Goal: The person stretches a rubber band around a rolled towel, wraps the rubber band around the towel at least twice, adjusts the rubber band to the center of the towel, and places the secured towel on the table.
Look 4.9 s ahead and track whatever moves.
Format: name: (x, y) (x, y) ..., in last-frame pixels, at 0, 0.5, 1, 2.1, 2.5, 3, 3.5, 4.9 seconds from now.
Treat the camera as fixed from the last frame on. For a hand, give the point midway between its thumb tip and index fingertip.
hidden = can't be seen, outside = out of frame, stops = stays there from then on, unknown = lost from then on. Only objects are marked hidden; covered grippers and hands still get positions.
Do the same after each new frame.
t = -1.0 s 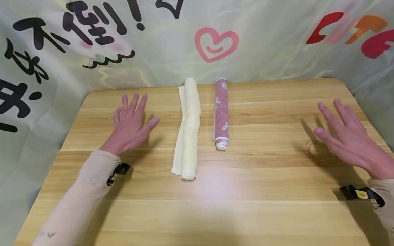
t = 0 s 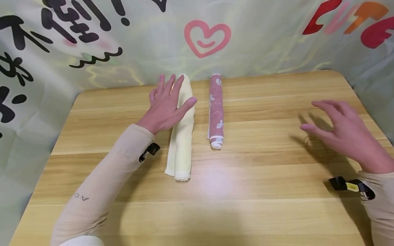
rolled pink floral towel: (216, 111) (216, 111) (216, 111) (216, 114) (217, 114) (216, 114) (214, 113) (218, 102)
thin tan rubber band: (311, 141) (311, 141) (311, 141) (312, 142) (313, 142) (323, 139) (337, 133) (363, 119)
thin tan rubber band: (311, 144) (311, 144) (311, 144) (311, 144) (311, 143) (317, 141) (321, 142) (355, 127)
left hand: (192, 85) (210, 84) (221, 86) (225, 101) (227, 103) (225, 101) (221, 99) (225, 87)
right hand: (313, 114) (307, 128) (309, 143) (313, 152) (317, 151) (328, 140) (348, 126) (359, 111)

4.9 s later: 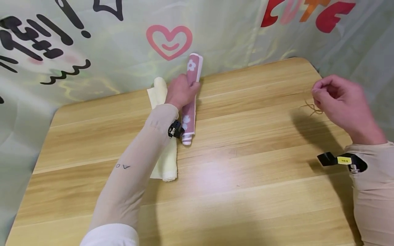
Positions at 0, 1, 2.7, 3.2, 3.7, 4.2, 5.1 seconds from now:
rolled pink floral towel: (191, 101) (199, 90) (189, 121) (190, 130) (188, 131) (186, 138) (188, 163)
thin tan rubber band: (313, 100) (310, 97) (320, 98) (313, 102) (307, 103) (295, 105) (253, 117)
thin tan rubber band: (311, 108) (306, 112) (317, 108) (303, 108) (288, 113) (285, 112) hidden
left hand: (196, 85) (203, 73) (194, 108) (196, 116) (195, 119) (197, 117) (200, 131)
right hand: (317, 93) (317, 91) (327, 82) (320, 91) (316, 91) (304, 91) (254, 114)

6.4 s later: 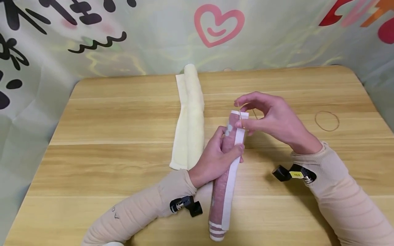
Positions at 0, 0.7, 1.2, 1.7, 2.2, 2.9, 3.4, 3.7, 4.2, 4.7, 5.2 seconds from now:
thin tan rubber band: (246, 115) (234, 126) (237, 139) (237, 139) (236, 135) (245, 138) (249, 146) (247, 147) (269, 152) (260, 147) (253, 127)
left hand: (245, 140) (248, 139) (246, 140) (241, 136) (237, 133) (232, 132) (234, 132) (237, 132) (236, 133) (236, 133) (232, 128)
right hand: (239, 114) (233, 124) (237, 124) (236, 122) (247, 123) (263, 153) (268, 157) (262, 173) (272, 165) (267, 156) (256, 132)

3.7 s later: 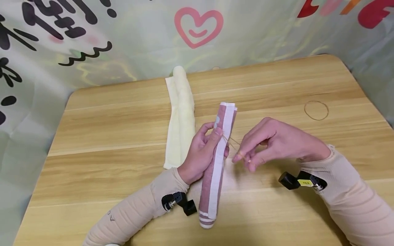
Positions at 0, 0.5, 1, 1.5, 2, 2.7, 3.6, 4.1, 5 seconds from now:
rolled pink floral towel: (217, 166) (217, 165) (217, 166) (216, 164) (216, 162) (218, 169) (221, 181) (220, 181) (218, 170)
thin tan rubber band: (232, 141) (246, 144) (234, 140) (231, 122) (234, 126) (235, 132) (238, 144) (239, 147) (228, 136)
left hand: (225, 129) (224, 130) (224, 129) (220, 125) (217, 124) (226, 132) (241, 151) (241, 151) (225, 135)
right hand: (248, 166) (249, 157) (242, 148) (234, 126) (237, 116) (239, 117) (236, 136) (233, 141) (246, 117)

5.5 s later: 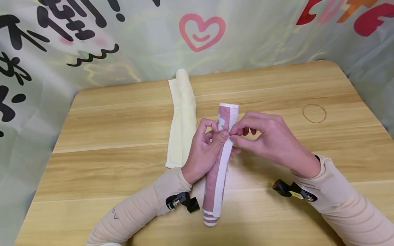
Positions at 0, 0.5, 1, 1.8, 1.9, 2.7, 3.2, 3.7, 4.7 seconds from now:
rolled pink floral towel: (220, 165) (221, 166) (220, 164) (218, 160) (217, 157) (214, 147) stops
thin tan rubber band: (228, 134) (227, 132) (225, 131) (225, 129) (225, 126) (223, 118) (226, 127) (222, 128) (215, 116)
left hand: (225, 133) (223, 131) (223, 133) (222, 125) (224, 123) (224, 119) (224, 122) (223, 121) (219, 116)
right hand: (237, 138) (236, 134) (240, 132) (235, 138) (236, 138) (243, 132) (223, 130) (214, 130) (219, 106)

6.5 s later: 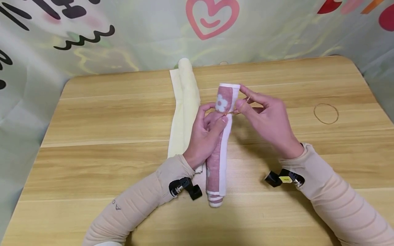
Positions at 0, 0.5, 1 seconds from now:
thin tan rubber band: (230, 113) (236, 115) (240, 117)
left hand: (226, 112) (233, 116) (239, 123)

